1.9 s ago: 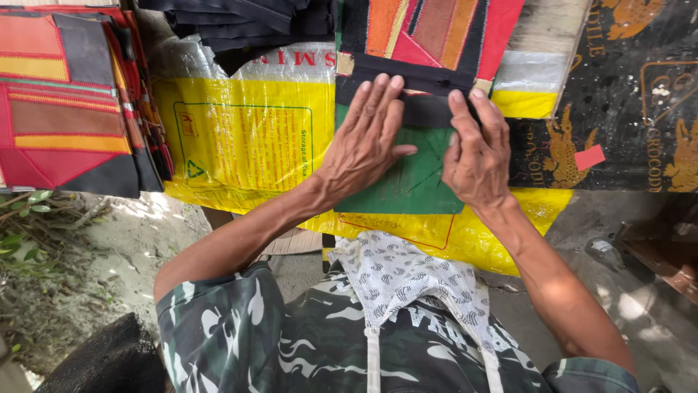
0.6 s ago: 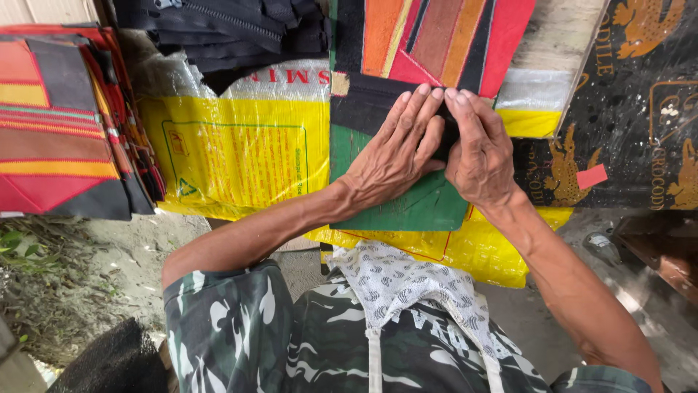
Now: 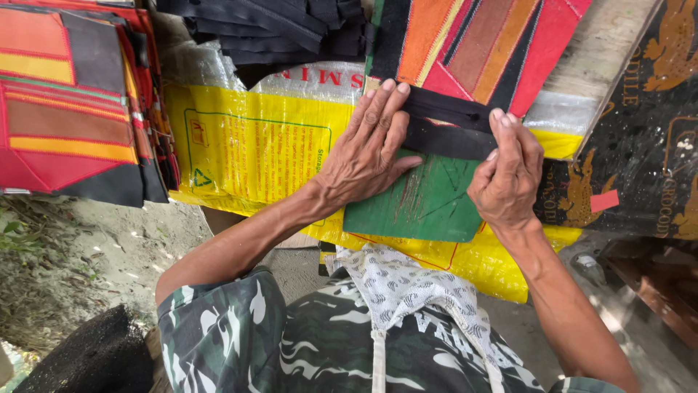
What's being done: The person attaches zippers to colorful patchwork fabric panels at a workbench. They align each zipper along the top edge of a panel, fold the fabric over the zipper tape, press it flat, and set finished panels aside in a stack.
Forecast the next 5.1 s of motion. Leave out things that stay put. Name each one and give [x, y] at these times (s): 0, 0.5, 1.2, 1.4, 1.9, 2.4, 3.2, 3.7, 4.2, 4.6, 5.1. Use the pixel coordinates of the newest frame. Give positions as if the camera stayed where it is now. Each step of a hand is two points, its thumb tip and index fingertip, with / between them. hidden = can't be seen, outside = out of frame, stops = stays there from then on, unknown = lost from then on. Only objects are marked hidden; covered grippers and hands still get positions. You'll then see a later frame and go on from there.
patchwork panel with beige trim and zipper: [464, 60] [465, 68] [466, 67] [467, 65] [466, 68] [462, 74] [476, 62] [485, 55] [491, 37] [465, 64] [72, 90]
left hand: [418, 161]/[399, 114] [420, 158]/[406, 117] [465, 176]/[464, 131] [427, 165]/[408, 125] [407, 162]/[399, 120] [451, 190]/[445, 152] [406, 182]/[398, 137] [426, 178]/[407, 117] [431, 63]/outside [411, 144]/[411, 108] [61, 165]/[73, 164]
right hand: [497, 142]/[502, 113] [512, 157]/[527, 116] [497, 155]/[503, 115] [510, 155]/[520, 117] [511, 165]/[526, 123] [497, 172]/[502, 143] [516, 158]/[530, 124] [525, 164]/[533, 118] [517, 178]/[536, 131] [538, 170]/[580, 134] [537, 161]/[546, 130]

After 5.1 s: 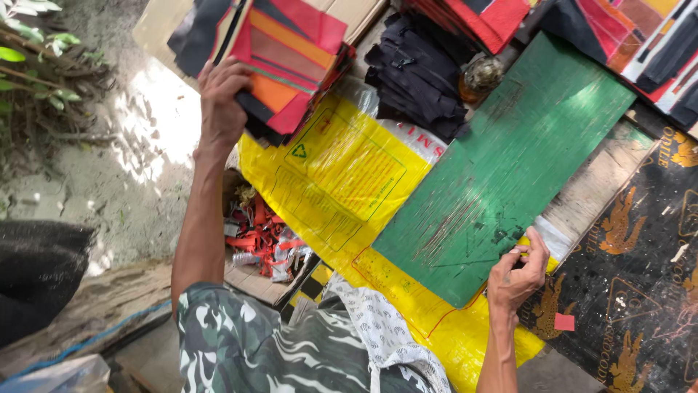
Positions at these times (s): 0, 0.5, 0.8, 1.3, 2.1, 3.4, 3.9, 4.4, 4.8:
patchwork panel with white trim: [589, 24] [589, 24] [637, 14] [673, 43] [572, 200] [666, 242] stops
black zipper strip: hidden [691, 51] [691, 51] outside [656, 168] [505, 212] [496, 199] [503, 198] [511, 200]
left hand: [242, 76]/[249, 80] [478, 161]/[499, 146] [643, 54]/[672, 30] [643, 79]/[655, 72] [552, 169]/[566, 139] [482, 187]/[499, 174] [486, 225]/[493, 210] [492, 205]/[497, 204] [496, 211]/[498, 208]
right hand: [518, 251]/[530, 229] [602, 202]/[607, 191] [662, 109]/[675, 95] [693, 129]/[681, 116] [656, 141]/[659, 145] [507, 221]/[508, 213] [499, 224]/[507, 208] [535, 228]/[546, 216] [511, 230]/[528, 216]

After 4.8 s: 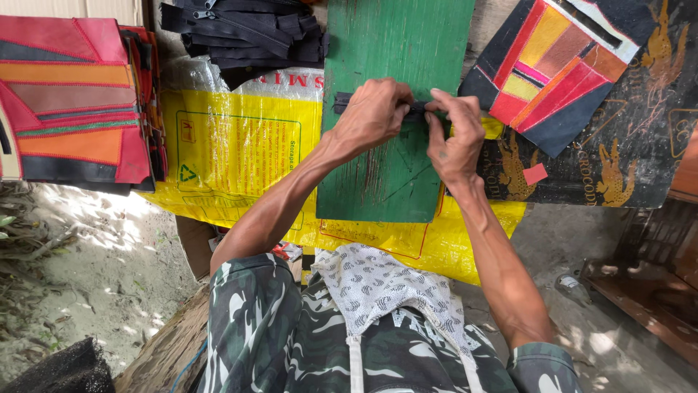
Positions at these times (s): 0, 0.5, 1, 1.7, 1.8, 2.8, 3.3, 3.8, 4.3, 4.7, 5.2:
patchwork panel with white trim: [556, 68] [556, 68] [556, 68] [559, 63] [560, 58] [482, 155] [395, 174] [395, 168] [398, 166] [396, 123] [394, 71]
left hand: [405, 107]/[407, 102] [400, 103]/[396, 95] [364, 104]/[358, 90] [334, 96]/[344, 85] [335, 96]/[346, 86] [400, 152]/[423, 92] [355, 181]/[357, 158] [358, 163]/[360, 158] [357, 188]/[355, 173] [357, 166]/[356, 150] [358, 125]/[356, 108]
right hand: [431, 116]/[436, 94] [414, 112]/[420, 85] [408, 112]/[416, 84] [502, 109]/[501, 105] [542, 116]/[551, 100] [520, 186]/[544, 170] [452, 178]/[458, 150] [446, 174]/[448, 156] [440, 183]/[443, 175] [447, 151]/[455, 142] [443, 105]/[456, 98]

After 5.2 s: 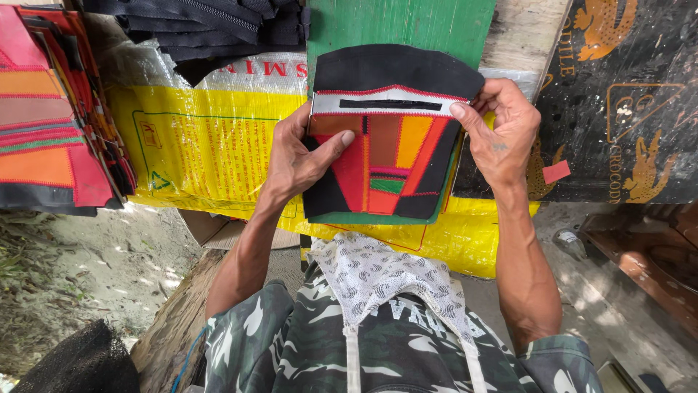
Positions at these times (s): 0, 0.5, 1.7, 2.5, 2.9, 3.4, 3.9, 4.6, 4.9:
left hand: [350, 135]/[347, 111] [350, 134]/[346, 111] [349, 130]/[344, 108] [336, 117]/[337, 114] [336, 116]/[337, 115] [336, 119]/[337, 116] [344, 120]/[350, 113] [312, 100]/[320, 84] [312, 97]/[322, 79]
right hand: [453, 104]/[469, 94] [448, 102]/[466, 94] [449, 100]/[467, 94] [429, 109]/[439, 101] [425, 110]/[432, 101] [424, 108]/[427, 98] [427, 110]/[423, 102] stops

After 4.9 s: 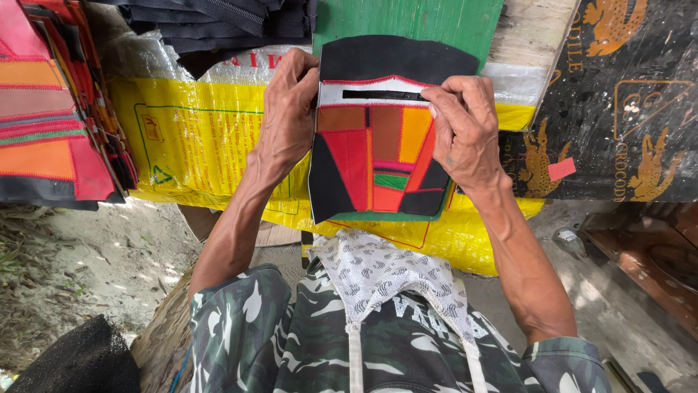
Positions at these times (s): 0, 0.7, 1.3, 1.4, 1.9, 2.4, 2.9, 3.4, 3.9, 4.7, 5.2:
patchwork panel with white trim: [390, 130] [389, 129] [388, 130] [387, 128] [384, 126] [381, 126] [380, 128] [380, 129] stops
black zipper strip: [385, 95] [383, 94] [381, 95] [379, 94] [376, 93] [369, 93] [369, 94] [365, 95] [346, 94] [341, 93] [339, 94]
left hand: [317, 92]/[327, 73] [322, 94]/[325, 74] [315, 91]/[318, 75] [309, 85]/[315, 72] [309, 83]/[308, 68] [307, 80]/[308, 65] [307, 82]/[308, 68] [306, 84]/[306, 71] stops
right hand: [435, 106]/[427, 92] [434, 106]/[423, 91] [436, 108]/[415, 87] [437, 108]/[414, 86] [406, 111]/[414, 87] [383, 103]/[390, 88] [385, 100]/[390, 87] [369, 107]/[369, 90] [351, 105]/[349, 90] [344, 103]/[341, 88] [344, 102]/[337, 86]

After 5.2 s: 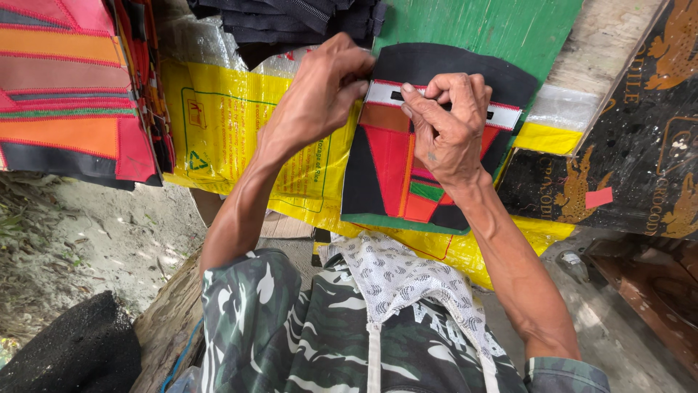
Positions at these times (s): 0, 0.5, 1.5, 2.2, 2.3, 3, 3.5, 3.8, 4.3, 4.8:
patchwork panel with white trim: [433, 138] [434, 142] [443, 147] [444, 153] [444, 153] [452, 169] [535, 168] [495, 90] [461, 68] [451, 66]
black zipper strip: [400, 96] [404, 100] [455, 113] [452, 116] [453, 115] [468, 145] [537, 159] [463, 141] [436, 118] [431, 113]
left hand: [362, 81]/[369, 64] [377, 97]/[378, 86] [416, 112]/[432, 95] [380, 93]/[368, 59] [388, 96]/[369, 57] [415, 122]/[431, 32] [440, 137]/[435, 106] [370, 139]/[387, 128] [446, 201]/[455, 146] [433, 187]/[428, 135]
right hand: [403, 105]/[401, 88] [409, 108]/[409, 93] [494, 123]/[499, 109] [511, 126]/[561, 79] [504, 129]/[548, 87] [512, 155]/[557, 103] [639, 169]/outside [545, 177]/[541, 162] [468, 171]/[465, 151] [484, 171]/[496, 145]

